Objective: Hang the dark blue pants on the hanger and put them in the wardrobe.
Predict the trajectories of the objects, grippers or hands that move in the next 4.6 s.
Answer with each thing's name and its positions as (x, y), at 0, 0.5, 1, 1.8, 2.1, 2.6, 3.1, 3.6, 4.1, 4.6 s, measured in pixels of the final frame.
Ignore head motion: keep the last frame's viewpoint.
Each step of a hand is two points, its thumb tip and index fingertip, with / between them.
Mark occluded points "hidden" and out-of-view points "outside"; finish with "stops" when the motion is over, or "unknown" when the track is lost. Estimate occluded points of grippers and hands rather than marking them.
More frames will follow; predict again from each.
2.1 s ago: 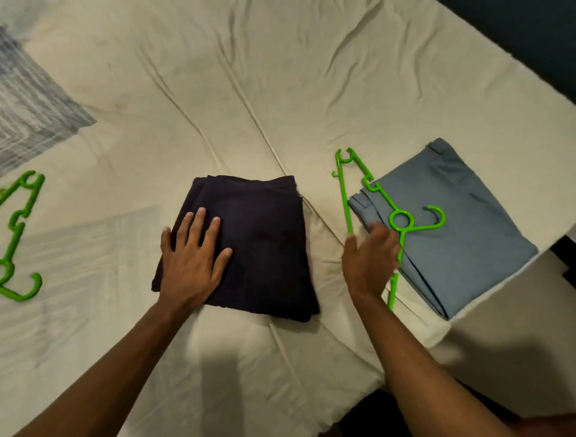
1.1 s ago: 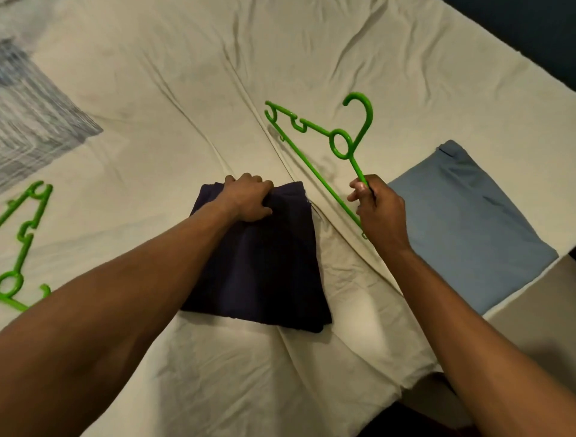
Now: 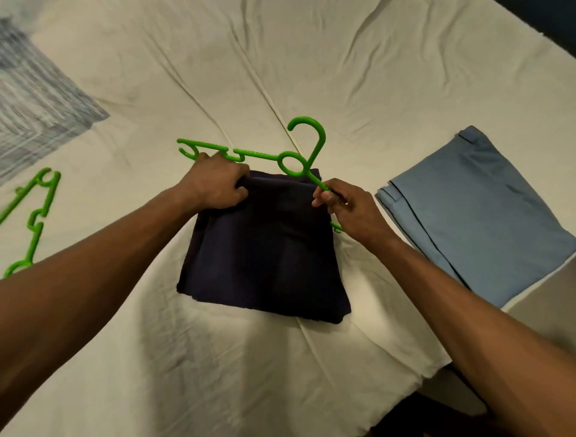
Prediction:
dark blue pants: (265, 248) (251, 246) (251, 246) (248, 248) (252, 229) (261, 238) (269, 229) (269, 229) (267, 249) (346, 328)
green plastic hanger: (286, 168) (264, 202) (256, 256) (253, 279) (248, 324) (246, 332) (246, 338) (255, 342) (261, 347) (458, 156)
left hand: (243, 188)/(238, 182) (212, 218)/(204, 196) (245, 259)/(246, 254) (238, 281)/(241, 277) (229, 330)/(233, 328) (229, 337)/(233, 337) (232, 339)/(234, 346) (242, 355)/(247, 380) (251, 375)/(256, 408) unknown
right hand: (321, 189)/(315, 196) (304, 221)/(296, 222) (274, 238)/(275, 234) (256, 180)/(262, 180) (254, 149)/(260, 148) (254, 190)/(257, 159) (218, 292)/(218, 252) (252, 282)/(260, 249) (282, 371)/(271, 335) unknown

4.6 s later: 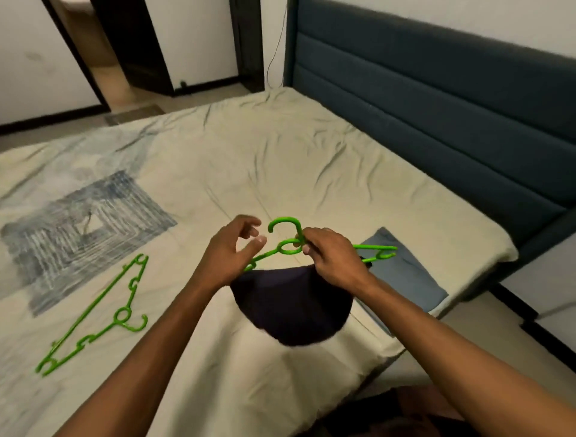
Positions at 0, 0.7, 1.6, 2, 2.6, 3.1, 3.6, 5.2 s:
dark blue pants: (292, 302) (363, 293) hidden hidden hidden hidden hidden hidden
green plastic hanger: (292, 250) (510, 118) hidden hidden hidden hidden hidden hidden
left hand: (263, 238)/(261, 228) (311, 129)/(308, 170) unknown
right hand: (304, 247)/(300, 244) outside unknown

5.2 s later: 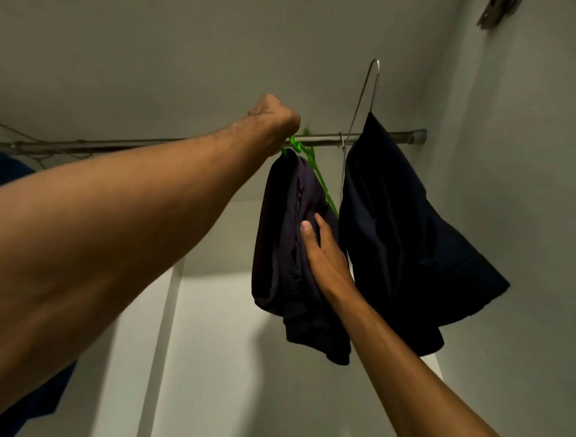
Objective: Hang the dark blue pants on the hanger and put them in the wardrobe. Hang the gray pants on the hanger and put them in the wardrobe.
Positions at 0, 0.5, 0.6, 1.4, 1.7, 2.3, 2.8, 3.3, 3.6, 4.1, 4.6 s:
dark blue pants: (292, 252) (329, 274) (342, 275) (259, 254) (259, 254) hidden hidden hidden hidden hidden hidden
green plastic hanger: (308, 155) (307, 152) (307, 151) (306, 143) (306, 143) hidden hidden hidden hidden hidden hidden
right hand: (305, 221)/(318, 207) (343, 231)/(344, 228) (354, 247)/(346, 246) (434, 382)/(457, 346) outside unknown

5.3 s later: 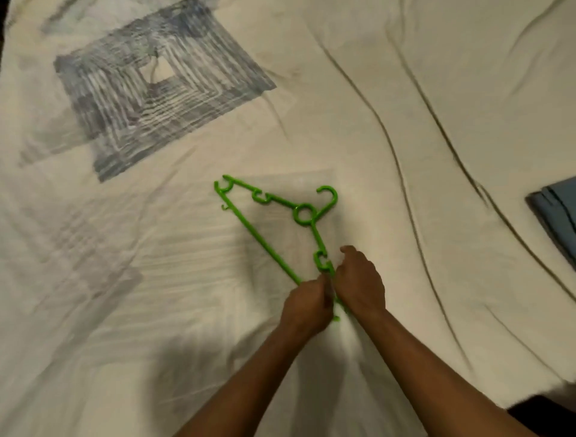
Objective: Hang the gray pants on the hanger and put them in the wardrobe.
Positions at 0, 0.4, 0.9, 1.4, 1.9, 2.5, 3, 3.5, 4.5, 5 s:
gray pants: (558, 212) (558, 212) (558, 212) outside outside (306, 178) (214, 283) (214, 285) stops
green plastic hanger: (295, 222) (348, 215) (352, 215) (352, 215) (352, 215) (352, 215) (352, 215) (352, 215) (264, 173) (224, 180)
left hand: (327, 293)/(324, 280) (441, 265)/(422, 257) outside/(559, 237) outside (561, 204)/(543, 194) (260, 143)/(260, 127) (140, 293)/(137, 296) (176, 270)/(164, 263) (193, 243)/(176, 215) (190, 218)/(179, 216)
right hand: (343, 269)/(343, 248) (523, 267)/(516, 246) outside outside outside (331, 233)/(336, 222) (204, 366)/(204, 372) (358, 256)/(365, 245) (303, 209)/(300, 212) (261, 206)/(262, 207)

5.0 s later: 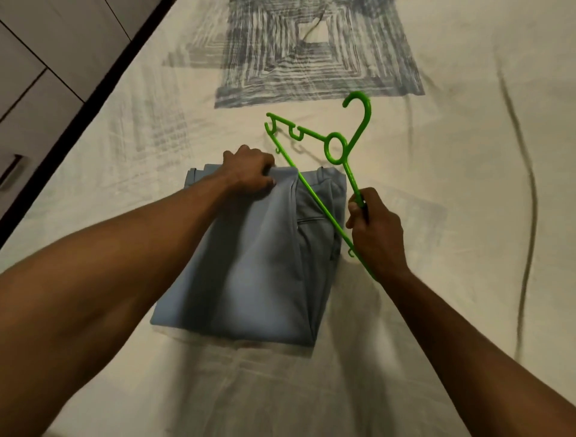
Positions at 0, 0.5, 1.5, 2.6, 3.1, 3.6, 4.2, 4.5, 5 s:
gray pants: (256, 257) (249, 256) (252, 256) (234, 237) (247, 233) (240, 240) (227, 250) stops
green plastic hanger: (328, 158) (250, 165) (230, 204) (236, 247) (213, 342) (216, 378) (232, 380) (222, 395) (191, 412)
left hand: (272, 178)/(264, 171) (245, 189)/(242, 173) (192, 181)/(198, 166) (174, 223)/(179, 220) (153, 298)/(163, 292) (148, 333)/(157, 328) (183, 368)/(197, 349) (180, 377)/(182, 360) (139, 389)/(147, 374)
right hand: (353, 203)/(352, 205) (306, 203)/(303, 199) (297, 226)/(288, 211) (256, 156)/(264, 150) (248, 146)/(255, 137) (259, 178)/(251, 155) (260, 418)/(240, 391) (248, 409)/(234, 388) (258, 423)/(243, 395)

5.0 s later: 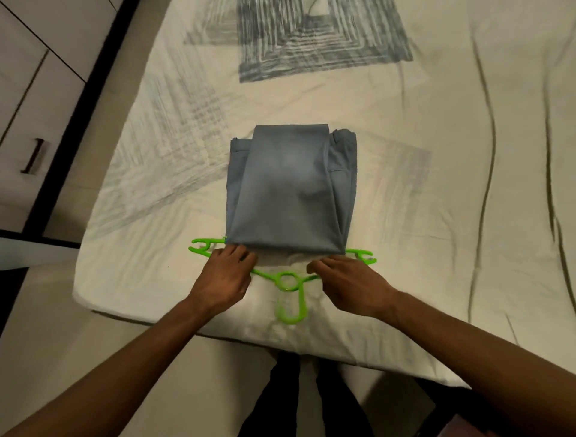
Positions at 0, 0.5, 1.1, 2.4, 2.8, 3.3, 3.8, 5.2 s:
gray pants: (291, 189) (292, 189) (292, 186) (148, 359) outside hidden hidden hidden
green plastic hanger: (288, 276) (291, 285) (292, 287) hidden hidden hidden hidden hidden
left hand: (242, 279)/(244, 271) (261, 290)/(269, 280) (292, 308)/(298, 284) unknown
right hand: (326, 281)/(312, 271) (327, 197)/(331, 196) (269, 209)/(271, 178) (245, 268)/(240, 289) unknown

